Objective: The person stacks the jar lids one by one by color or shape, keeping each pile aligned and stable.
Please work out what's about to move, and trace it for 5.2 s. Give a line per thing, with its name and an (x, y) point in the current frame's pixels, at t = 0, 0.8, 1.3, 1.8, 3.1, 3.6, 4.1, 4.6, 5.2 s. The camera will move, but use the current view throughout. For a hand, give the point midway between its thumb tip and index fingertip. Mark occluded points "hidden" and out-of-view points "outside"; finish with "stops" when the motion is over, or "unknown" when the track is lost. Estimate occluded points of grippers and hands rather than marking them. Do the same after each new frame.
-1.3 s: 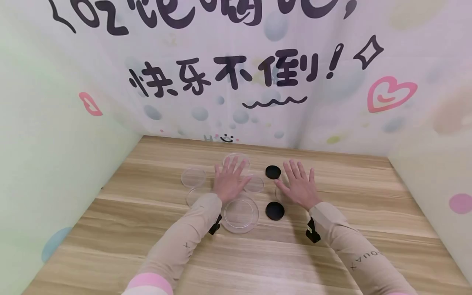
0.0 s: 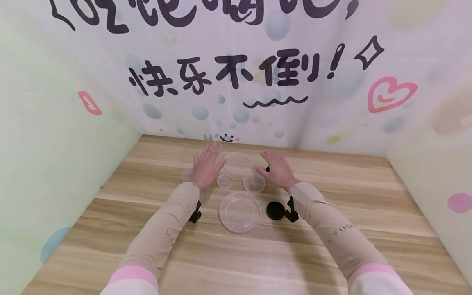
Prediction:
large clear plastic lid: (237, 163) (237, 163) (237, 163) (237, 162) (238, 160) (239, 155) (239, 152) (245, 158) (249, 177)
left hand: (222, 152) (225, 151) (226, 159) (224, 161) (224, 161) (224, 155) (224, 152) (230, 157) (233, 175)
right hand: (258, 160) (251, 153) (249, 157) (248, 161) (250, 159) (250, 153) (252, 151) (259, 157) (262, 174)

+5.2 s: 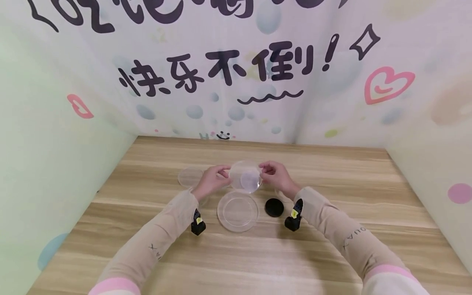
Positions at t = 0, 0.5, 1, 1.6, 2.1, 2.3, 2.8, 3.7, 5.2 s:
large clear plastic lid: (245, 176) (245, 189) (242, 202) (240, 209) (239, 210) stops
left hand: (230, 174) (231, 186) (229, 192) (227, 197) (226, 198) (226, 198) (226, 198) (226, 199) (220, 189)
right hand: (259, 171) (258, 182) (255, 192) (250, 197) (249, 197) (248, 197) (248, 198) (248, 198) (245, 192)

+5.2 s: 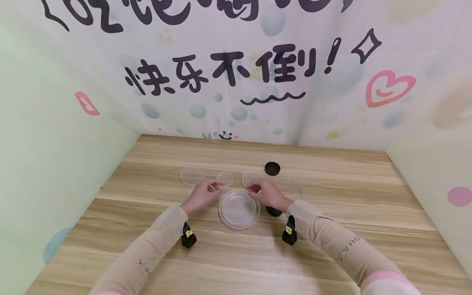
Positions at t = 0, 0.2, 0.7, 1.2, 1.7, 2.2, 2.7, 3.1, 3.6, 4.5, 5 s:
frosted clear plastic lid: (193, 175) (193, 175) (193, 175) (193, 175) (193, 175) (191, 173) (191, 174) (191, 174) (190, 174) (196, 166) (208, 161)
left hand: (222, 187) (218, 185) (202, 178) (188, 174) (182, 172) (181, 175) (181, 176) (181, 176) (180, 175) (184, 166) (195, 160)
right hand: (247, 191) (242, 188) (222, 179) (211, 172) (207, 171) (201, 170) (202, 173) (202, 173) (202, 170) (208, 161) (219, 156)

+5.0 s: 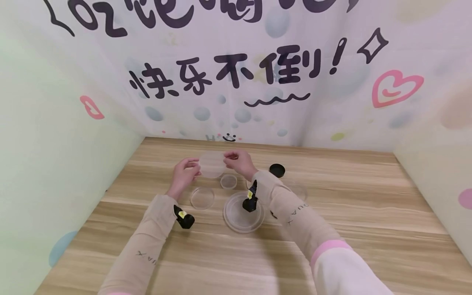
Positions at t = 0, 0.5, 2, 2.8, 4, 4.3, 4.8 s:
frosted clear plastic lid: (212, 165) (227, 169) (244, 205) (244, 209) stops
left hand: (199, 163) (215, 166) (233, 196) (234, 199) (234, 200) (235, 200) (241, 195)
right hand: (223, 159) (239, 164) (254, 196) (253, 200) (253, 201) (253, 201) (264, 194)

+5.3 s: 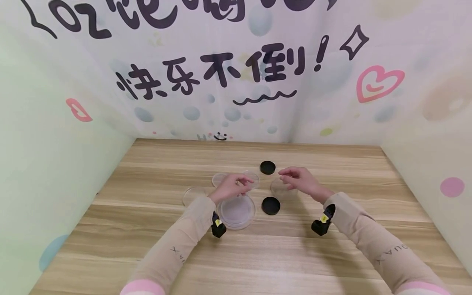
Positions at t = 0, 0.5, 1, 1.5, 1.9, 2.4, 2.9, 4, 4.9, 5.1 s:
medium transparent plastic lid: (283, 189) (283, 189) (283, 189) (284, 189) (284, 189) (284, 190) (281, 186) (257, 190) (237, 203) (235, 204)
left hand: (252, 185) (269, 181) (274, 182) (275, 185) (274, 186) (274, 186) (271, 181) (246, 182) (228, 193) (227, 194)
right hand: (279, 175) (291, 177) (294, 180) (294, 183) (294, 183) (295, 183) (291, 178) (265, 182) (247, 194) (245, 195)

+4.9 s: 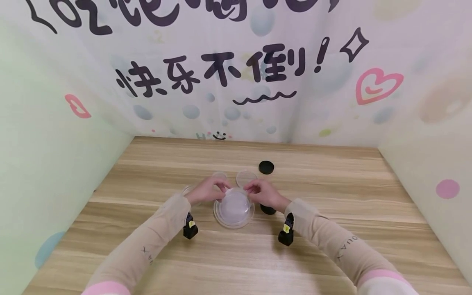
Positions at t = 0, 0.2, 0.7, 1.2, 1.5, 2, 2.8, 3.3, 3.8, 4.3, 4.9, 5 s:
left hand: (227, 193) (225, 194) (224, 196) (224, 197) (224, 198) (224, 198) (221, 191) (208, 182) (193, 178) (186, 182) (186, 188) (186, 188)
right hand: (246, 193) (244, 194) (242, 195) (241, 196) (242, 196) (242, 196) (242, 193) (231, 184) (213, 179) (200, 182) (201, 189) (201, 189)

